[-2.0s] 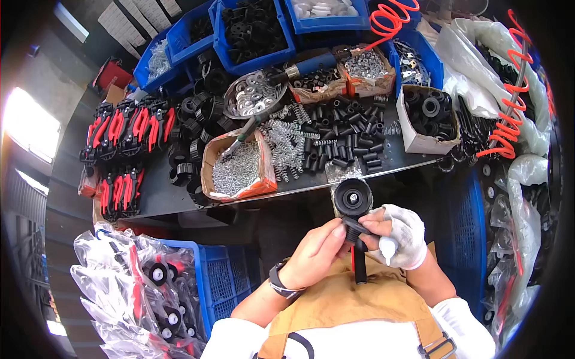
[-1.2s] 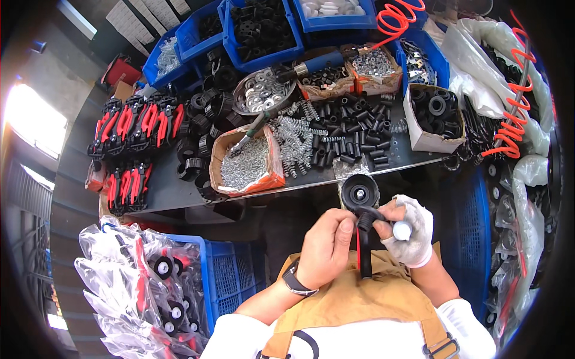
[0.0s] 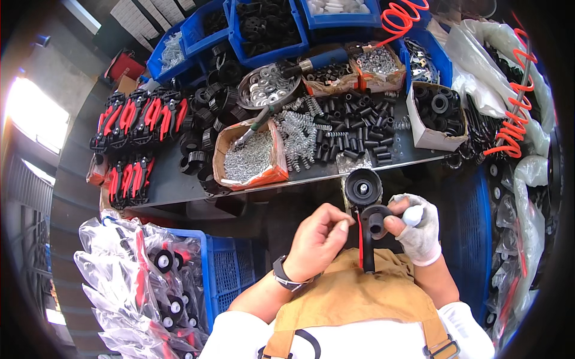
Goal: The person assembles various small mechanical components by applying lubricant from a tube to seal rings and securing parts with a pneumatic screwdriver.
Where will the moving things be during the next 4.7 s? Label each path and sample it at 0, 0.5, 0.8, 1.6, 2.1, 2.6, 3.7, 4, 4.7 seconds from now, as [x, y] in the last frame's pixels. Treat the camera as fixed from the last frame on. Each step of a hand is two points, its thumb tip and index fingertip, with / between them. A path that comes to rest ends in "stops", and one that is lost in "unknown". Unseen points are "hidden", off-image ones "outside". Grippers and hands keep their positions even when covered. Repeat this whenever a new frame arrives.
small white lubricant tube: [413, 215] [401, 195] [389, 193] [384, 187] [379, 191] [375, 192] [375, 196] [377, 195] hidden
black round threaded cap: [376, 222] [367, 211] [360, 210] [358, 201] [357, 203] [355, 203] [353, 207] [353, 206] [345, 188]
left hand: [344, 225]/[346, 224] [351, 236]/[337, 180] [368, 236]/[359, 180] [360, 221]/[349, 184] [363, 222]/[348, 185] [362, 221]/[344, 186] [338, 190]/[348, 202] [338, 190]/[347, 200] [352, 201]/[347, 169]
right hand: [384, 224]/[389, 217] [382, 208]/[379, 203] [376, 206]/[368, 202] [394, 186]/[393, 170] [394, 186]/[388, 178] [390, 191]/[383, 185] [390, 194]/[386, 190] [392, 193]/[386, 190] [386, 87]/[389, 81]

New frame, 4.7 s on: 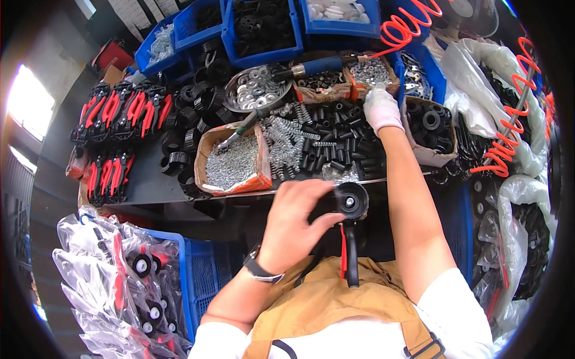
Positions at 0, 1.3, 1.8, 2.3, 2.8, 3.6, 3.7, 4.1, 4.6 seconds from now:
black round threaded cap: [329, 203] [348, 205] [349, 202] [336, 202] [333, 204] [339, 205] [340, 205] [342, 206] [346, 204]
blue-handled pneumatic ratchet: [317, 66] [418, 234] [409, 224] [394, 210] [397, 201] [394, 231] [398, 230] [400, 197] [313, 78]
left hand: [335, 216]/[332, 184] [363, 227]/[349, 192] [369, 219]/[351, 186] [375, 216]/[335, 186] [372, 221]/[336, 188] [373, 211]/[341, 185] [374, 212]/[341, 184] [371, 220]/[348, 179] [370, 209]/[360, 173]
right hand: [373, 98]/[378, 92] [410, 244]/[409, 215] [396, 230]/[392, 195] [395, 233]/[400, 207] [402, 222]/[398, 201] [373, 231]/[392, 208] [380, 233]/[389, 201] [399, 218]/[390, 191] [303, 96]/[282, 77]

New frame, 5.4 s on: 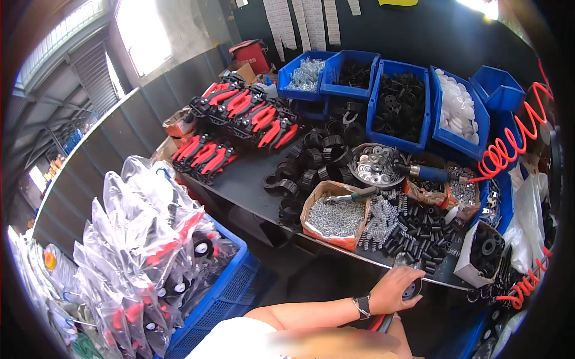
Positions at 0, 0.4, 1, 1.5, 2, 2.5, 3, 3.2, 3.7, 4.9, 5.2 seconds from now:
white plastic piston disc: hidden hidden hidden hidden [378, 111] hidden hidden hidden [371, 291] [378, 297] [381, 294]
silver metal washer: hidden hidden hidden hidden hidden hidden [400, 170] [407, 237] [389, 282] [392, 291] [394, 288]
left hand: [416, 296]/[422, 272] [407, 293]/[408, 278] [453, 155]/[459, 143] [465, 131]/[467, 124] [384, 88]/[376, 99] [375, 182]/[372, 175] [402, 172]/[403, 166] [405, 241]/[408, 234] [387, 284]/[390, 277] [393, 299]/[396, 285] [394, 296]/[398, 282]
right hand: [376, 303]/[379, 300] [390, 304]/[393, 304] [460, 201]/[462, 198] [470, 197]/[472, 195] [413, 296]/[413, 290] [416, 293]/[417, 288] [419, 291]/[416, 286] [420, 291]/[420, 286] [416, 290]/[415, 282] [437, 280]/[421, 281] [438, 281]/[425, 283]

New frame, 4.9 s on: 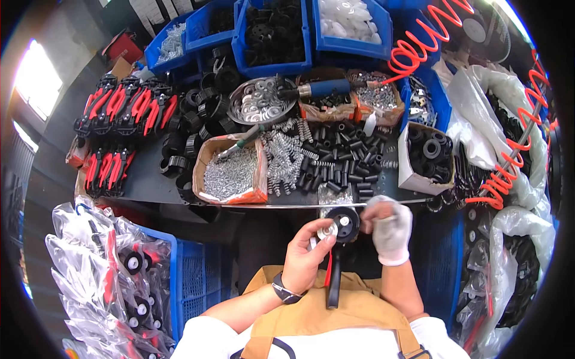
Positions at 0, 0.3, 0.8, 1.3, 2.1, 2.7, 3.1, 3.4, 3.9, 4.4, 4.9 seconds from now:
black and red caulking gun: [340, 238] [340, 238] [340, 238] [340, 238] [340, 238] [340, 238] [340, 238] [340, 238] [340, 238] [310, 255] [277, 121]
white plastic piston disc: [314, 242] [316, 238] [314, 239] [325, 225] [346, 221] [347, 222] [344, 220] [344, 217] [345, 216] [299, 248] [244, 94]
silver metal washer: [328, 231] [329, 227] [328, 228] [342, 221] hidden hidden hidden hidden hidden hidden hidden
small silver lock nut: hidden hidden hidden hidden hidden [352, 207] [347, 218] [345, 216] [344, 212] hidden hidden
left hand: [333, 239]/[331, 222] [333, 235]/[331, 218] [331, 236]/[330, 218] [346, 228]/[351, 208] [357, 233]/[350, 207] [358, 236]/[348, 207] [355, 233]/[342, 207] [356, 240]/[324, 184] [353, 234]/[332, 198] [330, 286]/[302, 179] [287, 180]/[262, 148]
right hand: [373, 207]/[357, 210] [375, 207]/[363, 211] [359, 211]/[357, 210] [397, 72]/[398, 73] [381, 92]/[380, 90] [359, 217]/[354, 201] [358, 237]/[348, 215] [350, 243]/[338, 206] [354, 229]/[343, 221] [357, 258]/[366, 227] [407, 256]/[413, 254]

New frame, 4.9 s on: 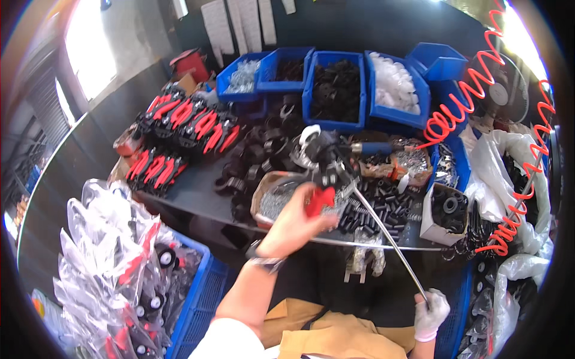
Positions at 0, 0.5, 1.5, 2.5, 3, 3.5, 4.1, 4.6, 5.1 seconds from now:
black and red caulking gun: [331, 171] [393, 234] [348, 248] [426, 276] [400, 275] [403, 284] [359, 296] [344, 289] [364, 269]
white plastic piston disc: [310, 144] [253, 16] [263, 98] [408, 103] [332, 120] [270, 121] [422, 120] [374, 114] [228, 118]
black plastic side cover: hidden hidden hidden [438, 306] [423, 287] [411, 296] [343, 301] [329, 293] [354, 280]
left hand: [335, 217]/[315, 190] [386, 274]/[367, 259] [367, 285]/[361, 292] [401, 315]/[402, 308] [394, 302]/[384, 314] [392, 301]/[393, 287] [343, 304]/[353, 289] [328, 311]/[345, 289] [363, 291]/[372, 269]
right hand: [420, 298]/[425, 295] [430, 278]/[400, 273] [521, 201]/[523, 197] [436, 313]/[431, 285] [423, 288]/[440, 270] [415, 306]/[436, 290] unknown

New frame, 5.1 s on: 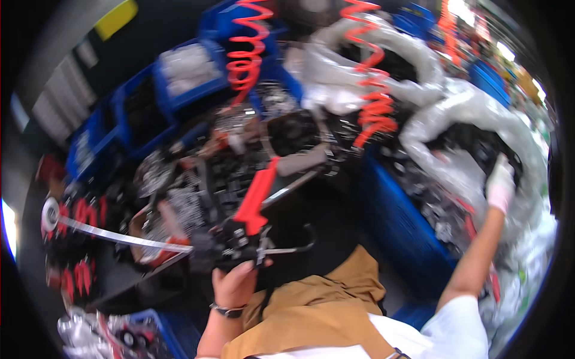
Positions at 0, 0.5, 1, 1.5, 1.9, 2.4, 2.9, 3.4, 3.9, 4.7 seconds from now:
black and red caulking gun: [226, 249] [206, 239] [211, 237] [231, 238] [227, 228] stops
white plastic piston disc: [50, 215] [50, 223] [42, 258] [79, 162] [168, 130] stops
black plastic side cover: [234, 260] [225, 247] hidden hidden hidden hidden hidden hidden hidden hidden
black plastic side cover: [510, 163] [480, 163] [239, 233] [238, 242] [234, 236] stops
black pneumatic screwdriver: hidden hidden hidden hidden hidden hidden [390, 187] [224, 265] [219, 253] [217, 197]
small silver screw: hidden hidden hidden hidden hidden hidden [143, 218] [239, 270] [185, 271] hidden
left hand: [251, 265]/[244, 240] [239, 247]/[231, 229] [235, 254]/[234, 222] [248, 248]/[241, 228] [227, 214]/[238, 242] [171, 244]/[170, 237] [135, 216]/[138, 213] [230, 272]/[239, 272] [205, 262]/[224, 256] [217, 236]/[225, 234]
right hand: [501, 169]/[504, 154] [481, 152]/[479, 148] [267, 251]/[264, 221] [269, 261]/[276, 253] [367, 176]/[373, 166] [360, 170]/[371, 157] [380, 198]/[386, 161] [230, 297]/[220, 216] [219, 273]/[215, 194] [196, 204]/[216, 142]

